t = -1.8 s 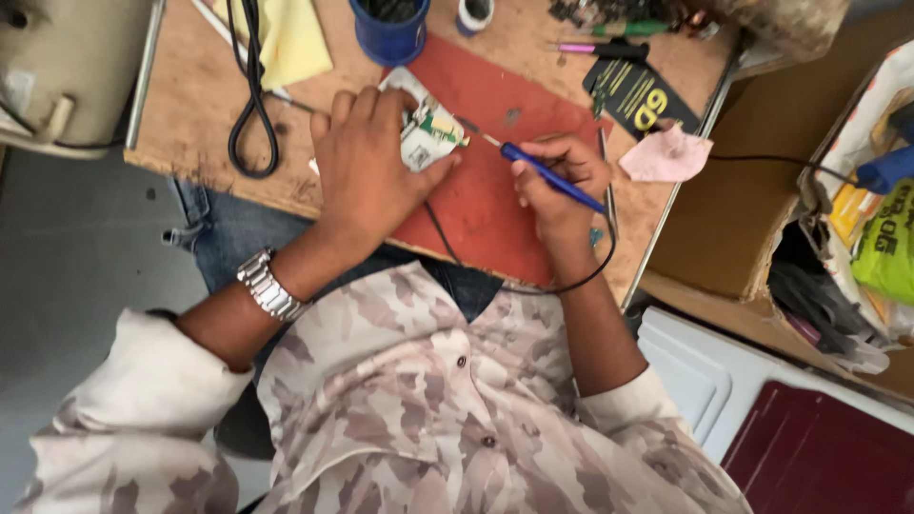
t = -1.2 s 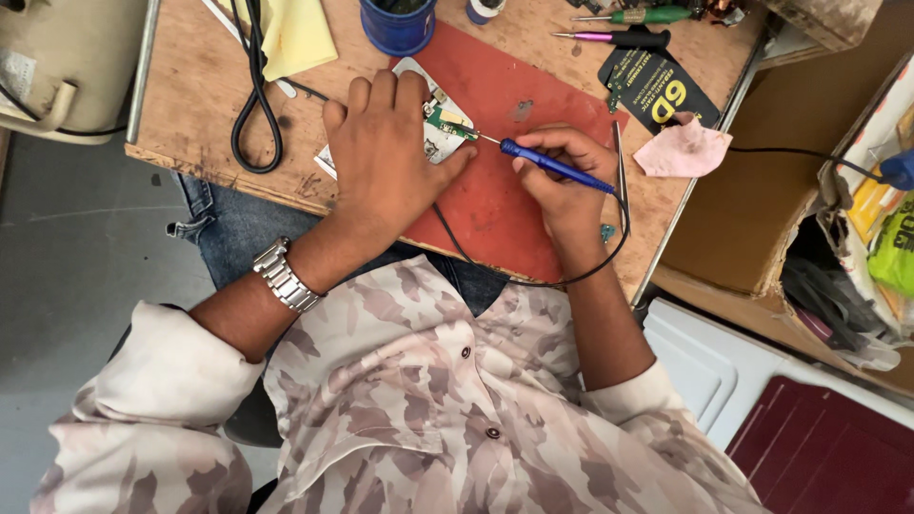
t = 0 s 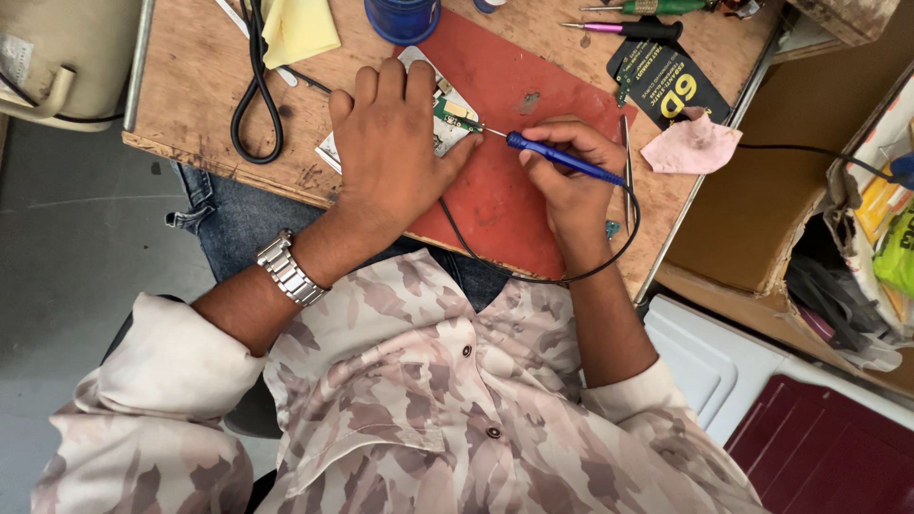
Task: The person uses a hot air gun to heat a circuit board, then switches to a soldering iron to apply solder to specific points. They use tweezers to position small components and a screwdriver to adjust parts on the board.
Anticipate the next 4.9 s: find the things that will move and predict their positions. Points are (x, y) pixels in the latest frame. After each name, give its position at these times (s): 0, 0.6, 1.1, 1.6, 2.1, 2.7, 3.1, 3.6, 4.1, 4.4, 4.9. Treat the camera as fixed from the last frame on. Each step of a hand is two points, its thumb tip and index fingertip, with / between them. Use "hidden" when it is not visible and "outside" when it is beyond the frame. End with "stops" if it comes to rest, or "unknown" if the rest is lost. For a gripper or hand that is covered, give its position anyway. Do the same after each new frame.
left hand: (471, 140)/(425, 86) (470, 141)/(425, 85) (470, 142)/(427, 84) (470, 142)/(428, 85) (470, 142)/(427, 87) (473, 139)/(430, 87) (472, 140)/(430, 93) (468, 148)/(425, 100) (471, 153)/(426, 108) stops
right hand: (525, 151)/(532, 135) (527, 147)/(534, 132) (529, 143)/(533, 132) (526, 144)/(533, 132) (528, 147)/(534, 134) (529, 153)/(534, 135) (523, 155)/(530, 139) (526, 162)/(533, 146) stops

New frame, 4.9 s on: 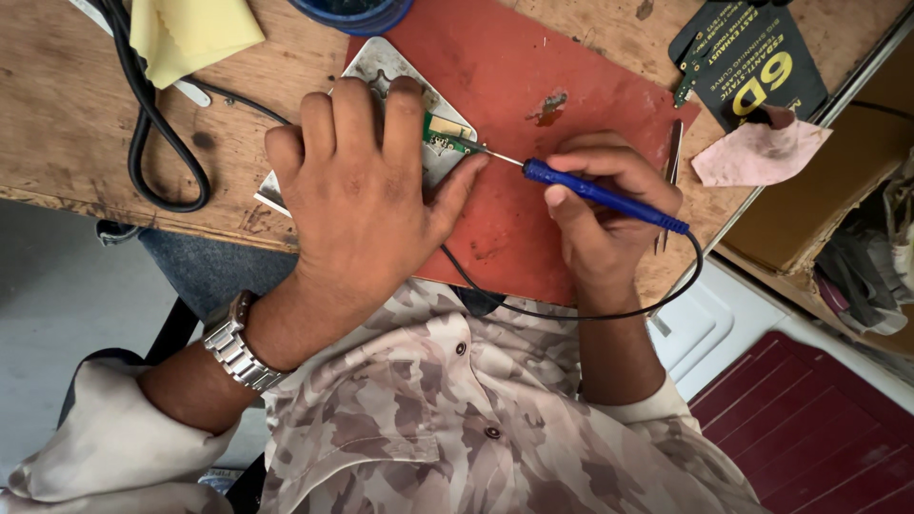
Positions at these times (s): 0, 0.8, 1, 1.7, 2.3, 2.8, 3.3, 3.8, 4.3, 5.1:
left hand: (474, 163)/(406, 110) (470, 163)/(407, 107) (469, 164)/(406, 108) (468, 164)/(406, 106) (468, 165)/(407, 108) (469, 163)/(408, 105) (468, 165)/(408, 105) (473, 160)/(411, 100) (477, 152)/(411, 92) (474, 152)/(407, 90)

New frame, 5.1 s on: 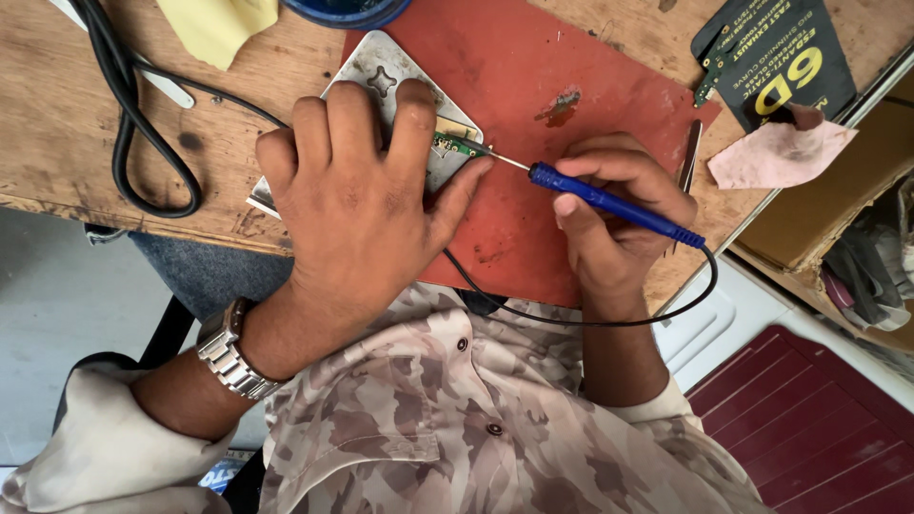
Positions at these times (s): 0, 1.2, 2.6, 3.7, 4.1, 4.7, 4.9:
blue soldering iron: (594, 196) (593, 195) (580, 201) (656, 184) (610, 177) stops
right hand: (554, 191)/(568, 172) (553, 188)/(567, 171) (568, 192)/(593, 187) (620, 190)/(625, 169) (575, 168)/(586, 152) (567, 166)/(575, 155) (574, 167)/(583, 153)

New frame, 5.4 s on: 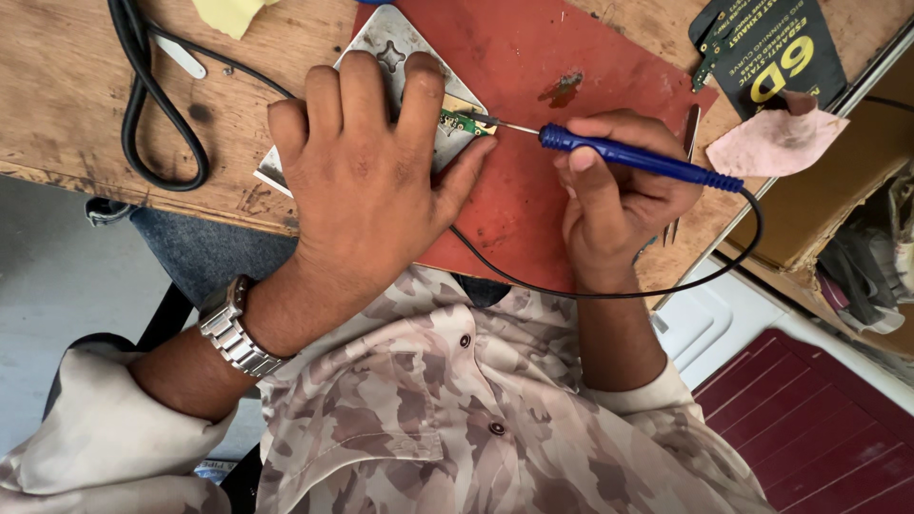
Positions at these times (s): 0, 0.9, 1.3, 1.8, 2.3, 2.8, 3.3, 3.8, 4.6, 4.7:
blue soldering iron: (614, 151) (609, 197) (601, 188) (597, 172) (600, 164) stops
right hand: (582, 145)/(590, 131) (597, 168)/(609, 174) (587, 171)/(594, 169) (572, 155)/(575, 153) (576, 146)/(578, 150) (587, 145)/(588, 148) stops

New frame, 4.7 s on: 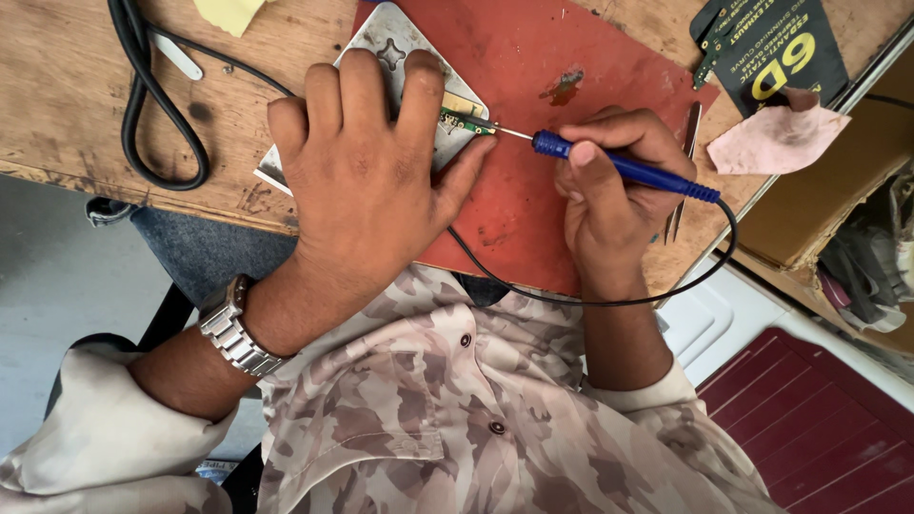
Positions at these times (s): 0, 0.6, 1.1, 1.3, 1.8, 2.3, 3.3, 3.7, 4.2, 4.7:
blue soldering iron: (601, 160) (599, 161) (603, 162) (603, 165) (609, 166) (639, 167) (636, 153) (639, 159) (646, 160) (649, 158)
right hand: (583, 139)/(582, 143) (578, 142)/(579, 150) (586, 144)/(586, 147) (587, 146)/(586, 153) (592, 144)/(591, 152) (635, 140)/(626, 159) (632, 131)/(620, 140) (640, 135)/(627, 142) (647, 135)/(632, 145) (655, 133)/(636, 144)

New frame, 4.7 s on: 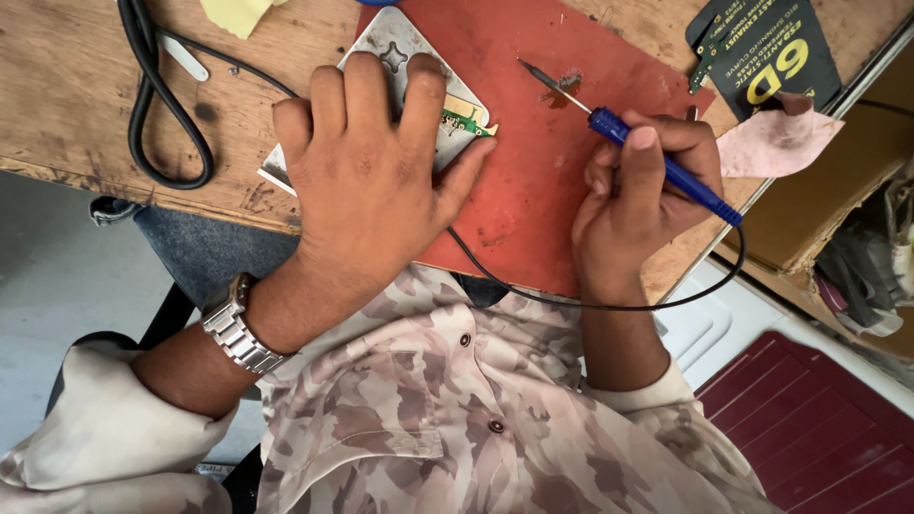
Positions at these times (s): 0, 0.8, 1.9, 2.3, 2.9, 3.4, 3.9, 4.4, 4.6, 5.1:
blue soldering iron: (646, 156) (639, 174) (620, 154) (624, 163) (619, 163) (599, 162) stops
right hand: (651, 131)/(632, 142) (646, 145)/(643, 147) (614, 132)/(609, 134) (619, 134)/(616, 136) (613, 139)/(608, 147) (587, 140)/(586, 141) stops

